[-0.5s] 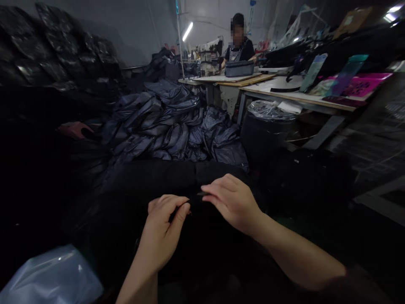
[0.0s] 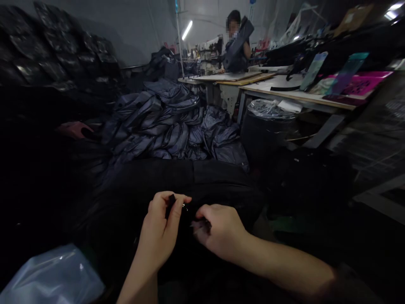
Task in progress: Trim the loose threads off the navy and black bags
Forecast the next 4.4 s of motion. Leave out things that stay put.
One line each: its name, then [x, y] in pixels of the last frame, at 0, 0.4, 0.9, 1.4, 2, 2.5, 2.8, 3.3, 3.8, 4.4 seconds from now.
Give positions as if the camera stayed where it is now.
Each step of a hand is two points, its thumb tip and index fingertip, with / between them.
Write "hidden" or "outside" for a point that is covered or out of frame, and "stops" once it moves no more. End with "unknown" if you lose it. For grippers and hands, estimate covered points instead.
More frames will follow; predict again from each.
black backpack: [184, 221] [185, 222] [185, 222] [183, 225] [175, 217] [164, 219] [166, 225] [164, 235] [177, 233] [189, 236]
thread snips: [202, 225] [239, 181] [213, 198] [207, 201] [224, 208] [238, 215] [247, 219] [253, 221] [246, 237] [256, 252]
left hand: [182, 202]/[182, 197] [195, 206]/[196, 199] [193, 205]/[195, 204] [193, 211]/[197, 210] [175, 206]/[179, 206] [128, 202]/[137, 202] [150, 202]/[147, 196] [187, 241]/[198, 227] [193, 246]/[205, 236] [200, 188]/[200, 171]
right hand: [198, 226]/[197, 220] [221, 186]/[222, 185] [213, 204]/[214, 194] [206, 208]/[206, 200] [245, 164]/[247, 158] [239, 204]/[232, 179] [241, 219]/[226, 213] [236, 222]/[241, 212] [239, 232]/[230, 227] [244, 250]/[241, 254]

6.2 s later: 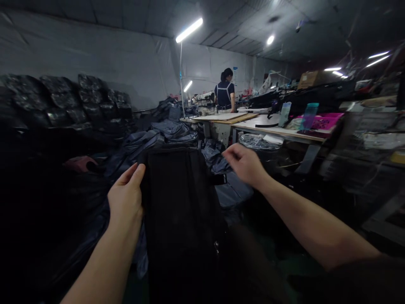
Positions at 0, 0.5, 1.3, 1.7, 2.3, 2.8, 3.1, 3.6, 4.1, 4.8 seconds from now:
black backpack: [182, 226] [180, 229] [177, 224] [176, 226] [190, 248] [216, 232] [216, 236] [213, 242] [207, 245] [203, 221]
thread snips: [227, 155] [226, 169] [216, 245] [211, 244] [241, 228] [259, 223] [259, 222] [245, 203] [245, 212] [239, 219]
left hand: [146, 166]/[139, 164] [142, 166]/[137, 164] [140, 161]/[137, 162] [141, 162]/[138, 163] [159, 183]/[152, 181] [184, 238]/[189, 232] [187, 227]/[188, 218] [186, 211]/[186, 204] [181, 205]/[181, 203] [178, 196]/[174, 191]
right hand: [225, 156]/[225, 161] [215, 176]/[217, 174] [208, 253]/[208, 241] [202, 258]/[205, 246] [229, 235]/[234, 254] [250, 207]/[255, 224] [259, 212]/[247, 214] [237, 201]/[241, 207] [235, 213]/[236, 205] [228, 220]/[227, 216]

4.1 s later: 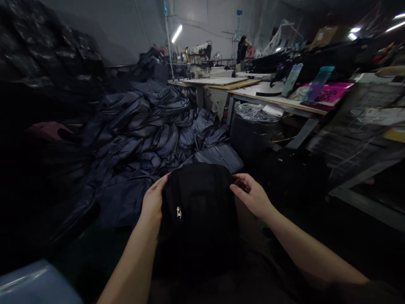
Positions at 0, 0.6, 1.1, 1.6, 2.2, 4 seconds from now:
black backpack: [199, 218] [194, 195] [194, 195] [194, 188] [184, 193] [197, 194]
thread snips: [242, 186] [234, 193] [233, 198] [232, 191] [224, 191] [232, 177]
left hand: [169, 178]/[170, 176] [166, 169]/[160, 163] [170, 172]/[170, 168] unknown
right hand: [231, 187]/[232, 179] [223, 194]/[221, 190] [222, 201]/[218, 194] [222, 196]/[220, 191] [212, 196]/[210, 190] [223, 177]/[226, 176]

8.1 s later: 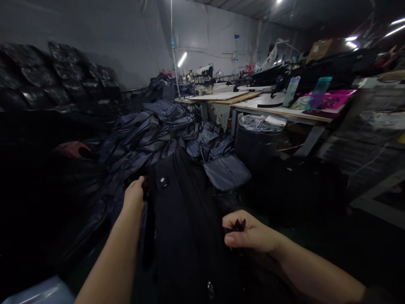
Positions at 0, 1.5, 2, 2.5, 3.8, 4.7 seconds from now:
black backpack: [187, 232] [212, 221] [215, 220] [211, 219] [214, 201] [220, 244]
thread snips: [237, 227] [243, 223] [256, 218] [250, 210] hidden [233, 239]
right hand: [227, 247]/[237, 245] [244, 222]/[237, 215] [251, 216]/[246, 210] [241, 214]/[241, 212] [280, 220]/[272, 211] [236, 234]/[230, 231]

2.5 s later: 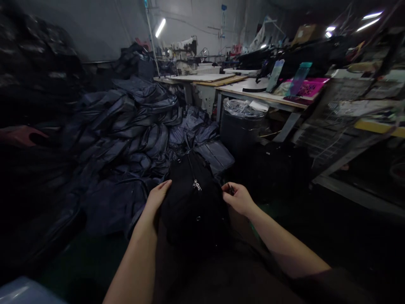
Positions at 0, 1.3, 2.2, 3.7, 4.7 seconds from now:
black backpack: [193, 201] [192, 182] [201, 223] [189, 219] [180, 227]
thread snips: [230, 190] hidden [213, 217] [203, 267] [165, 187]
left hand: [171, 182]/[172, 182] [175, 162]/[176, 146] [182, 220]/[191, 214] [157, 164]/[160, 168] [116, 178]/[134, 178]
right hand: [222, 194]/[222, 193] [257, 195]/[250, 187] [216, 213]/[211, 210] [201, 274]/[199, 277] [161, 191]/[167, 188]

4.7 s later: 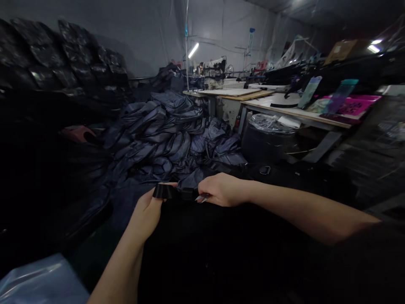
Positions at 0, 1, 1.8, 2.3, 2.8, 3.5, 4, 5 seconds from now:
black backpack: [218, 245] [211, 232] [205, 238] [198, 241] [196, 247] [196, 253] [196, 242] [186, 244]
thread snips: [202, 198] [256, 180] [230, 227] [210, 177] [222, 182] [213, 194] [225, 182] [210, 199]
left hand: [166, 184]/[174, 185] [171, 231]/[160, 220] unknown
right hand: [200, 203]/[204, 200] [251, 181]/[249, 176] [226, 232]/[224, 228] [205, 181]/[210, 179] [216, 192]/[215, 191] [204, 205]/[205, 202] [212, 193]/[212, 189] [201, 205]/[202, 202]

